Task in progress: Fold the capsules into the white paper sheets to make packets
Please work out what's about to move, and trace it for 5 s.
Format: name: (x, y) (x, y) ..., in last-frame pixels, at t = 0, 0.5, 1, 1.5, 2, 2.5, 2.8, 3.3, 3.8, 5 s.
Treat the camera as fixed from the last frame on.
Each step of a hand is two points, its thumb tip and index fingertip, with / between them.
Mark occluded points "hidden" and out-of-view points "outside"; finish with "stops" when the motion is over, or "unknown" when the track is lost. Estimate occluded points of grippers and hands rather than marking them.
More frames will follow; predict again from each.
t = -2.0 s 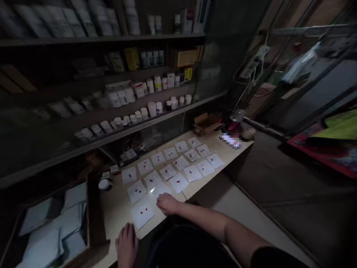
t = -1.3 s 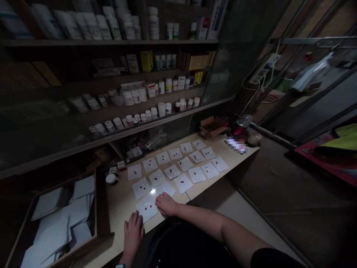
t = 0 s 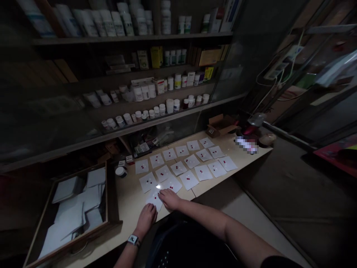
white paper sheet with red capsules: (155, 200) (153, 201) (153, 201) (156, 203) (156, 209) (158, 210) (158, 206) (158, 203) (157, 205) (157, 211)
left hand: (154, 211)/(156, 211) (154, 213)/(157, 211) (154, 212)/(157, 212) (158, 219)/(159, 211) (159, 217)/(159, 218) (159, 218)/(160, 219) (157, 212)/(159, 214) (154, 205)/(156, 207) (158, 216)/(160, 207) (157, 214)/(157, 203)
right hand: (163, 201)/(160, 199) (156, 206)/(154, 202) (158, 202)/(156, 200) (164, 202)/(163, 203) (166, 207)/(163, 207) (167, 209)/(163, 210) (166, 211)/(164, 208) (162, 203)/(163, 205) (162, 202)/(162, 202) (164, 212)/(159, 207)

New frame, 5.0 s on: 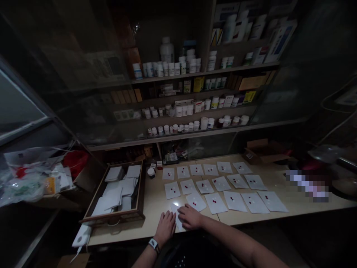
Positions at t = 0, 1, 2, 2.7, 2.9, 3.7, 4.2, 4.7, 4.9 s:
white paper sheet with red capsules: (177, 220) (177, 217) (176, 211) stops
left hand: (176, 224)/(177, 214) (176, 224)/(176, 226) (175, 217)/(176, 220) (173, 216)/(176, 207) (173, 220)/(178, 212) (174, 216)/(177, 212) (170, 210)/(171, 201) (172, 208)/(175, 210) (173, 214)/(177, 213)
right hand: (183, 226)/(179, 219) (183, 222)/(180, 221) (181, 216)/(178, 217) (179, 212)/(178, 213) (180, 212)/(179, 212) (181, 226)/(176, 216) (179, 220)/(176, 214) (180, 221)/(175, 212) (182, 222)/(177, 216)

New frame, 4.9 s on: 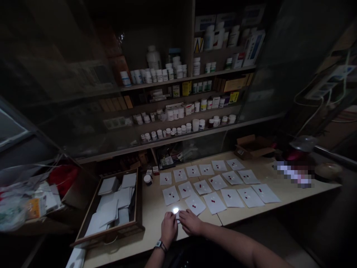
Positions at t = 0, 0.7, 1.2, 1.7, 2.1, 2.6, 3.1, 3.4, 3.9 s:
white paper sheet with red capsules: (177, 217) (177, 217) (176, 216) (176, 216) (173, 214) (175, 210) (176, 212) (176, 210) (176, 208)
left hand: (174, 220)/(178, 218) (174, 231)/(178, 219) (177, 232)/(179, 221) (177, 231)/(179, 221) (179, 218)/(176, 220) (180, 213)/(176, 216) (181, 216)/(177, 218) (181, 216)/(176, 218) (178, 214)/(176, 216)
right hand: (183, 228)/(178, 222) (181, 231)/(174, 217) (179, 213)/(177, 212) unknown

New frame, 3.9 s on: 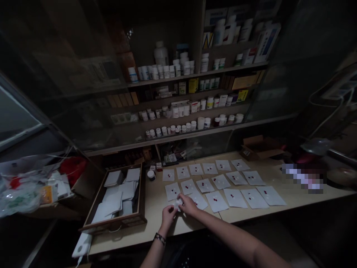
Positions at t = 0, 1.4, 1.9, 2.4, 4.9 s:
white paper sheet with red capsules: (178, 204) (175, 208) (175, 209) (176, 208) (179, 213)
left hand: (180, 209)/(178, 211) (173, 203)/(172, 207) (176, 204)/(173, 208) unknown
right hand: (181, 207)/(177, 199) (179, 207)/(173, 207) (177, 206)/(174, 204) (178, 206)/(177, 208) (179, 215)/(180, 213)

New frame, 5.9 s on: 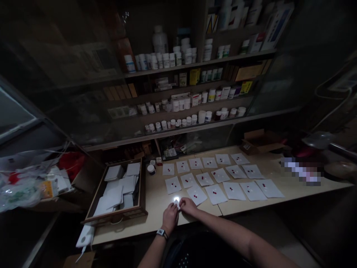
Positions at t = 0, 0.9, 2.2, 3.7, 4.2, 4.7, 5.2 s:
left hand: (176, 211)/(180, 209) (174, 209)/(176, 209) (173, 209)/(176, 207) (174, 206)/(177, 203) (176, 207)/(178, 206) stops

